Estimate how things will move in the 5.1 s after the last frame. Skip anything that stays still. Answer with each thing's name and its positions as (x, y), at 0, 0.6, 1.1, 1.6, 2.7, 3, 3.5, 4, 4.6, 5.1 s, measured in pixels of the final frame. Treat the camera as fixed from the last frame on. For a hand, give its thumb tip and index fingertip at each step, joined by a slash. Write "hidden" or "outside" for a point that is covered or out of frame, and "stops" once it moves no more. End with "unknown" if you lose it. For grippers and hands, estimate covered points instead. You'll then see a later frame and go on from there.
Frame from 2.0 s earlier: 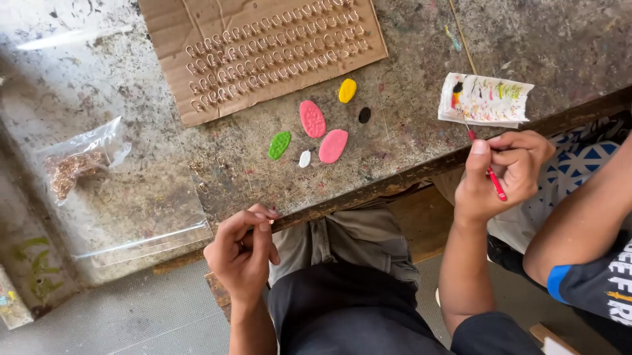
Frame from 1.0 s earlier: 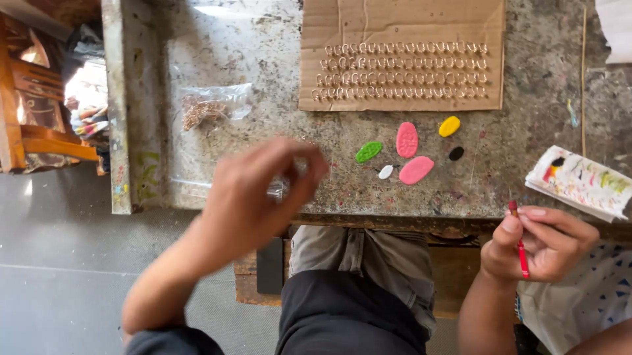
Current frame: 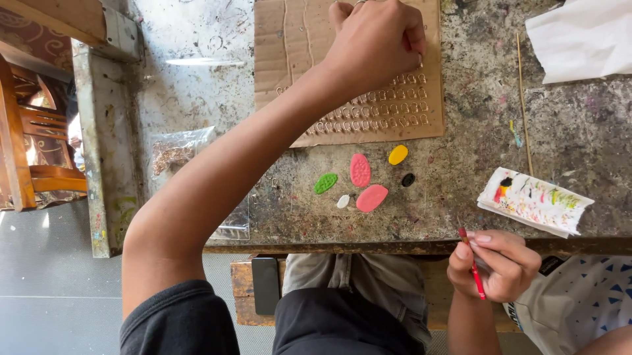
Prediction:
red-handled needle tool: (473, 264) (473, 264) (475, 270) (474, 266) (477, 266) (477, 267) (485, 269) (493, 265) (492, 274) (512, 256)
small gold earring hook: hidden hidden hidden hidden hidden (252, 205) (267, 244) (279, 263) (295, 252) (296, 247)
left hand: (401, 54)/(414, 59) (407, 55)/(414, 57) (400, 32)/(409, 46) unknown
right hand: (466, 247)/(477, 245) (467, 248)/(477, 245) (469, 247)/(478, 245) (471, 247)/(483, 244) (478, 246)/(489, 244) (476, 246)/(489, 245) (482, 250)/(500, 252) (489, 244)/(503, 249) (486, 248)/(494, 251) (501, 231)/(510, 243)

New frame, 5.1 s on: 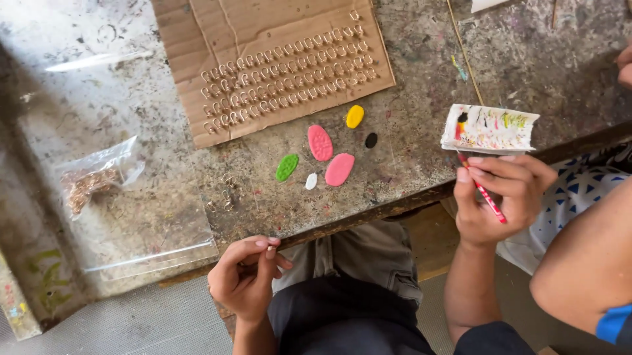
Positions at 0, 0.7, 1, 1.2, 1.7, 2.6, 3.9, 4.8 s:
red-handled needle tool: (482, 189) (440, 208) (383, 186) (375, 182) (372, 182) (350, 233) (318, 250) (319, 250)
right hand: (466, 169)/(476, 178) (417, 186)/(431, 186) (357, 168)/(370, 172) (348, 166)/(360, 169) (345, 166)/(359, 171) (321, 232)/(327, 229) (288, 243)/(299, 243) (287, 244)/(297, 244)

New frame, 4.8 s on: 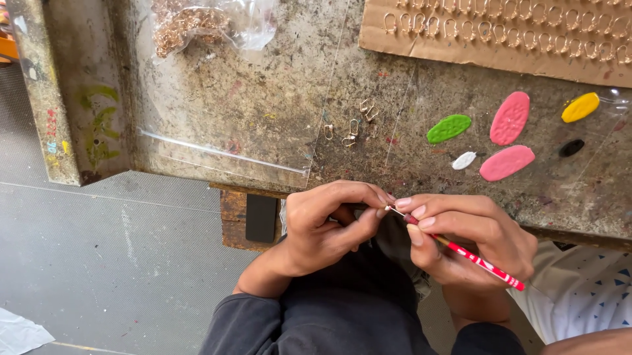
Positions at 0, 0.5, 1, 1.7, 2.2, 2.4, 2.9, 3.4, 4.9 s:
red-handled needle tool: (459, 249) (460, 249) (457, 252) (459, 252) (460, 251) (460, 251) (461, 249) (443, 233) (569, 236)
small gold earring hook: (388, 207) (387, 208) (387, 208) (386, 208) (386, 209) (386, 209) (387, 209) (386, 215) (385, 236)
left hand: (381, 208)/(380, 203) (379, 209)/(379, 203) (379, 209)/(379, 203) (379, 209)/(378, 204) (380, 210)/(378, 205) (380, 210)/(378, 206) (380, 212)/(378, 208) (379, 219)/(373, 212) (378, 228)/(372, 235)
right hand: (413, 219)/(426, 225) (413, 218)/(427, 225) (412, 221)/(426, 228) (413, 222)/(426, 229) (412, 223)/(427, 227) (413, 223)/(427, 228) (414, 221)/(429, 223) (403, 211)/(404, 206) (547, 235)/(538, 241)

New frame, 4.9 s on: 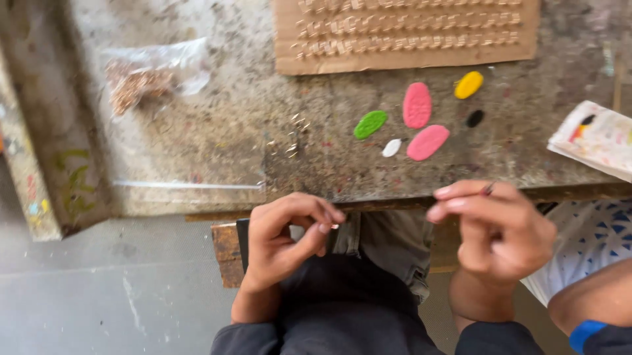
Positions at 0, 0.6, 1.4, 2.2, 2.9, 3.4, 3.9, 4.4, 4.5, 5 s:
red-handled needle tool: (487, 192) (596, 210) (538, 200) (561, 124) (548, 135) (548, 173) (398, 226) (394, 233) stops
small gold earring hook: (335, 226) (329, 208) (335, 207) (336, 207) (337, 205) (333, 199) (336, 206) stops
left hand: (327, 220)/(324, 227) (323, 202)/(323, 204) (328, 201)/(329, 204) (328, 201)/(329, 203) (329, 199)/(331, 200) (323, 197)/(324, 195) (326, 202)/(328, 203) stops
right hand: (471, 196)/(465, 202) (587, 175)/(581, 172) (512, 174)/(520, 163) (515, 104)/(525, 111) (511, 116)/(519, 121) (515, 166)/(522, 161) (353, 211)/(360, 216) (345, 219)/(359, 220) stops

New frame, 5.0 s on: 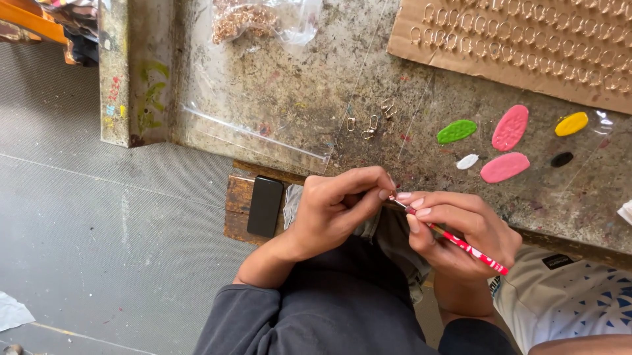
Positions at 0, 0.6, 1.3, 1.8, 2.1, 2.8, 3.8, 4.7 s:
red-handled needle tool: (451, 238) (449, 237) (447, 237) (447, 237) (447, 237) (446, 237) outside outside
right hand: (407, 208)/(418, 215) (411, 207)/(419, 215) (410, 207)/(418, 216) (410, 206)/(417, 217) (410, 206)/(416, 217) (411, 208)/(418, 216) (607, 160)/(605, 169) (601, 186)/(614, 193)

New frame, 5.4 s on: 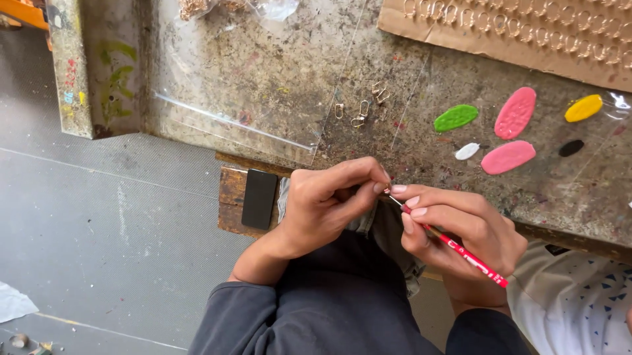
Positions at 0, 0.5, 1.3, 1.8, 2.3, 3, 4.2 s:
red-handled needle tool: (449, 242) (440, 241) (438, 242) (437, 243) (438, 244) (437, 245) (565, 261)
right hand: (405, 212)/(415, 218) (403, 215)/(410, 216) (400, 219)/(408, 216) (399, 218)/(408, 218) (399, 219)/(408, 218) (399, 219)/(409, 220) (550, 219)/(559, 233)

